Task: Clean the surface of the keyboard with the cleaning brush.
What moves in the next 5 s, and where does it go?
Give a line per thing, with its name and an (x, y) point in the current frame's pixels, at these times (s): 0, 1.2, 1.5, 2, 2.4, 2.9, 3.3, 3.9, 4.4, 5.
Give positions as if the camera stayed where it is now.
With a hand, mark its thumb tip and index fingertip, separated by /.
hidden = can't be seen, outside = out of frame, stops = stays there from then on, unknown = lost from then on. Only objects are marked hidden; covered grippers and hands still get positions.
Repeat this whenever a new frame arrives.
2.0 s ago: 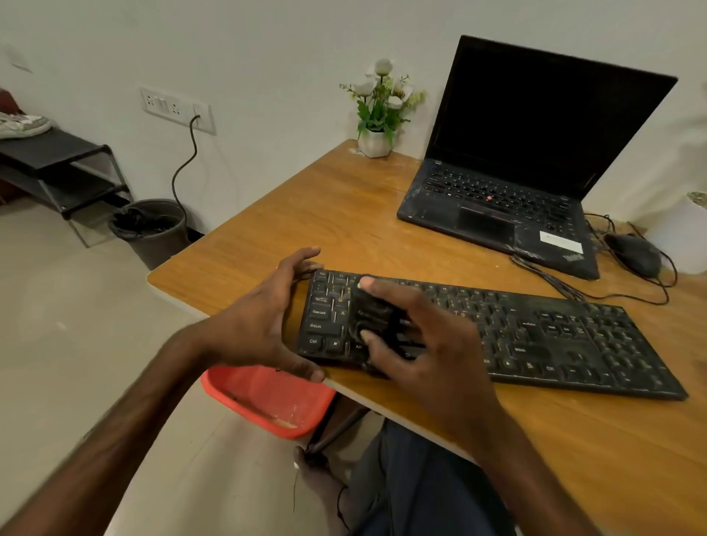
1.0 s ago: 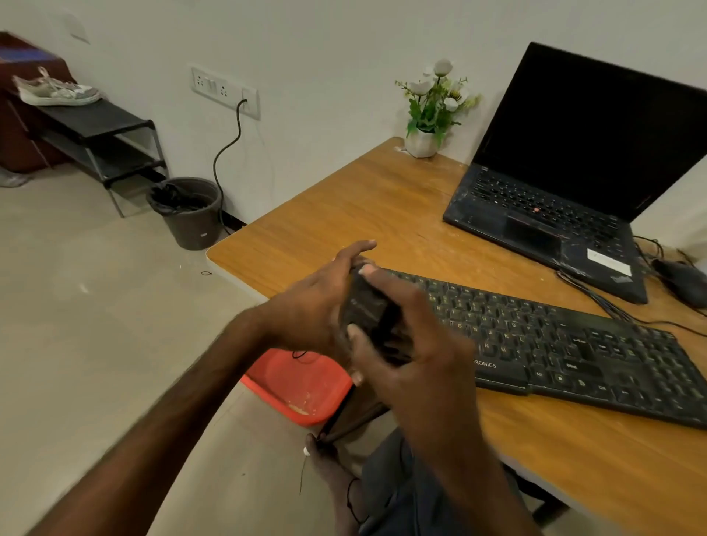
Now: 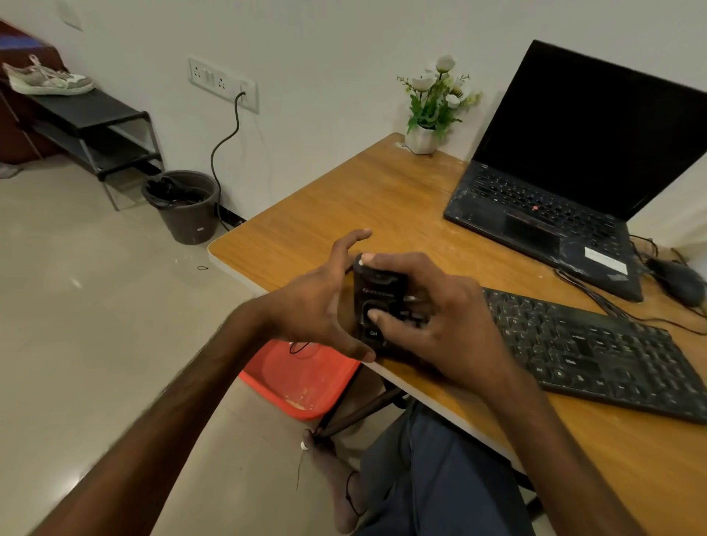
black cleaning brush: (379, 301) (519, 365) (442, 351) (455, 352) (528, 347) (573, 309) (547, 298) (536, 293) (444, 296) (410, 283)
left hand: (370, 355)/(372, 228) (373, 357)/(377, 247) (371, 358)/(377, 252) (373, 360)/(376, 258) (375, 358)/(379, 257) (375, 360)/(378, 257) (375, 361)/(377, 258) (379, 362)/(382, 260) (380, 362)/(379, 255) (381, 363)/(380, 253)
right hand: (377, 312)/(377, 253) (509, 385)/(548, 341) (429, 376)/(459, 326) (436, 375)/(481, 319) (505, 362)/(556, 315) (551, 317)/(591, 274) (545, 303)/(578, 274) (531, 295)/(545, 278) (423, 311)/(455, 271) (389, 297)/(421, 261)

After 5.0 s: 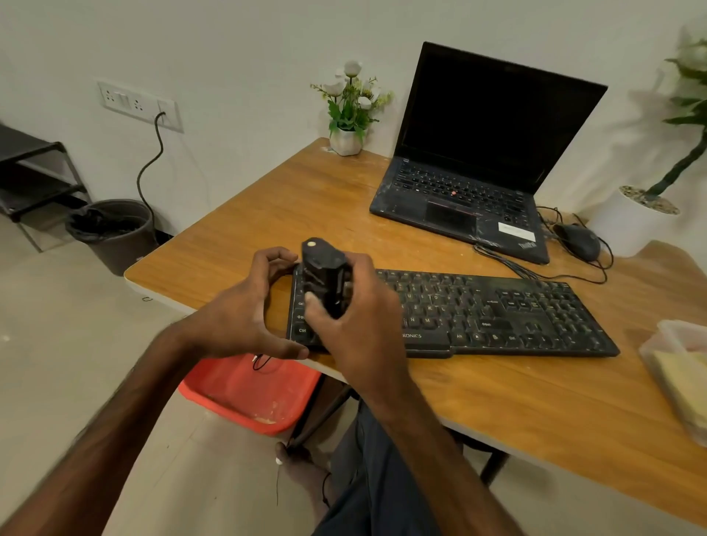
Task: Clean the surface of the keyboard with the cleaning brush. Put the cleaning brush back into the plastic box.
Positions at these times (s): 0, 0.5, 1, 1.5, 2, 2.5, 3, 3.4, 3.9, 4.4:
black cleaning brush: (325, 276) (417, 253) (455, 243) (349, 270) (468, 286) (363, 277) (490, 324) (589, 367) (625, 425) (613, 432)
black keyboard: (446, 312) (448, 312) (447, 312) (449, 312) (446, 311) (450, 312) (458, 323) stops
left hand: (308, 357)/(299, 253) (307, 357)/(300, 255) (305, 359)/(296, 248) (307, 360)/(300, 250) (310, 361)/(300, 254) (310, 362)/(301, 256) (461, 348)/(439, 276) (598, 417)/(589, 344) (653, 452)/(648, 391) (688, 425)/(671, 373)
right hand: (307, 293)/(333, 255) (400, 267)/(434, 244) (429, 254)/(471, 235) (331, 283)/(361, 259) (447, 295)/(488, 277) (346, 286)/(376, 269) (506, 330)/(526, 301) (618, 378)/(666, 356) (690, 432)/(699, 429) outside

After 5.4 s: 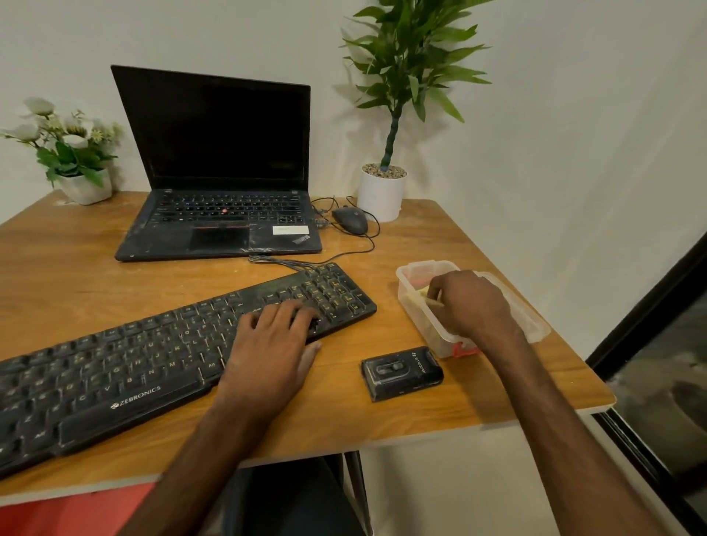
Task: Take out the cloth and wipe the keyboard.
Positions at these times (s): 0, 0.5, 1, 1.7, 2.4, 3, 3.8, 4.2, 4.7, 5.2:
yellow cloth: (426, 298) (415, 262) (346, 283) (281, 298) (239, 311) (255, 297) (252, 303) (250, 304) (264, 307) (305, 277)
black keyboard: (190, 356) (142, 372) (62, 394) (60, 390) stops
left hand: (325, 334)/(319, 300) (267, 386)/(257, 366) (254, 341)/(226, 293) (280, 381)/(228, 299) (278, 381)/(224, 297) (278, 381)/(223, 296) (277, 381)/(222, 297) stops
right hand: (432, 303)/(431, 292) (450, 228)/(417, 234) (340, 269)/(344, 250) (286, 306)/(268, 287) (244, 319)/(219, 296) (258, 301)/(229, 281) (258, 308)/(223, 294) (256, 309)/(218, 292) (271, 315)/(238, 293) (291, 259)/(267, 245)

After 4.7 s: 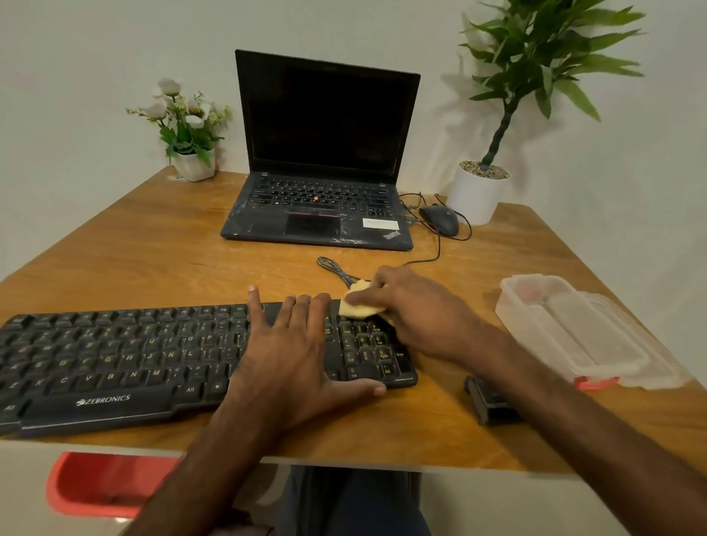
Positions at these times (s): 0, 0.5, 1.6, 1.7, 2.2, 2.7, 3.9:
yellow cloth: (359, 302) (404, 276) (399, 303) (400, 309) (399, 310) (402, 334) (424, 354)
right hand: (371, 312)/(341, 285) (399, 256)/(374, 239) (406, 299)/(393, 284) (405, 305)/(392, 289) (410, 304)/(392, 293) (399, 340)/(395, 319) (410, 356)/(409, 337)

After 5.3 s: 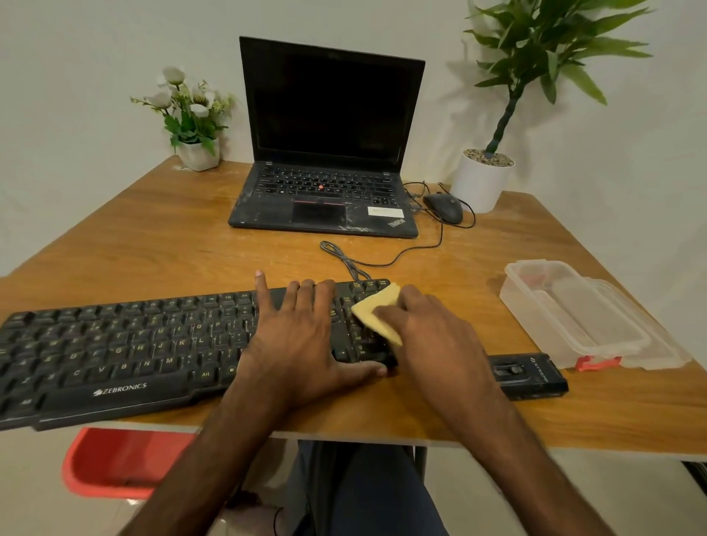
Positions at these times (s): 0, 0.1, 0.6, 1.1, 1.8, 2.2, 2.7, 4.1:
yellow cloth: (376, 312) (368, 322) (365, 311) (363, 323) (358, 333) (345, 294) (348, 317) (366, 279)
left hand: (386, 364)/(327, 283) (387, 362)/(328, 283) (387, 363)/(330, 283) (387, 361)/(327, 282) (363, 378)/(318, 270) (363, 376)/(318, 271) (366, 376)/(332, 258) (359, 379)/(317, 275)
right hand: (380, 328)/(365, 288) (367, 347)/(348, 302) (371, 325)/(353, 286) (363, 352)/(346, 312) (374, 363)/(348, 336) (346, 303)/(330, 272) (356, 348)/(340, 315) (366, 275)/(366, 257)

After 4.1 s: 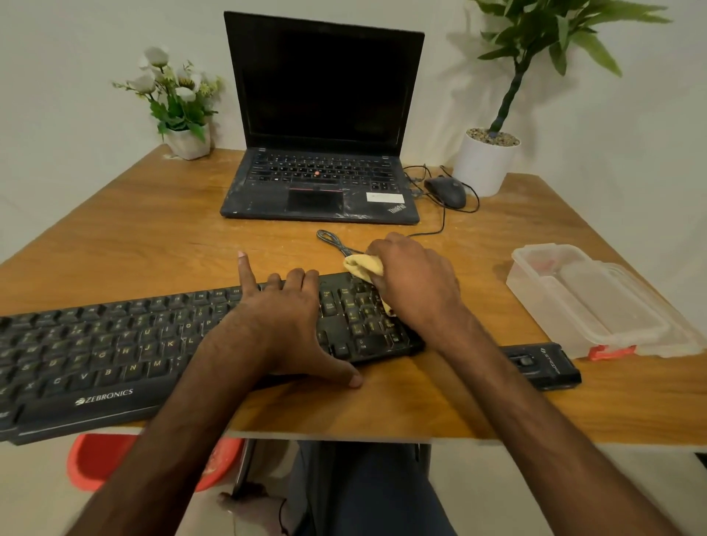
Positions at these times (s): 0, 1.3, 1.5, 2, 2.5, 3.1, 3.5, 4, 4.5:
yellow cloth: (366, 269) (366, 298) (362, 274) (355, 277) (372, 298) (369, 300) (377, 306) (363, 337) (376, 343)
right hand: (365, 265)/(364, 246) (371, 317)/(356, 291) (361, 277)/(349, 250) (357, 285)/(344, 260) (380, 309)/(361, 285) (376, 319)/(359, 292) (384, 326)/(366, 299) (381, 380)/(342, 342) (383, 367)/(347, 342)

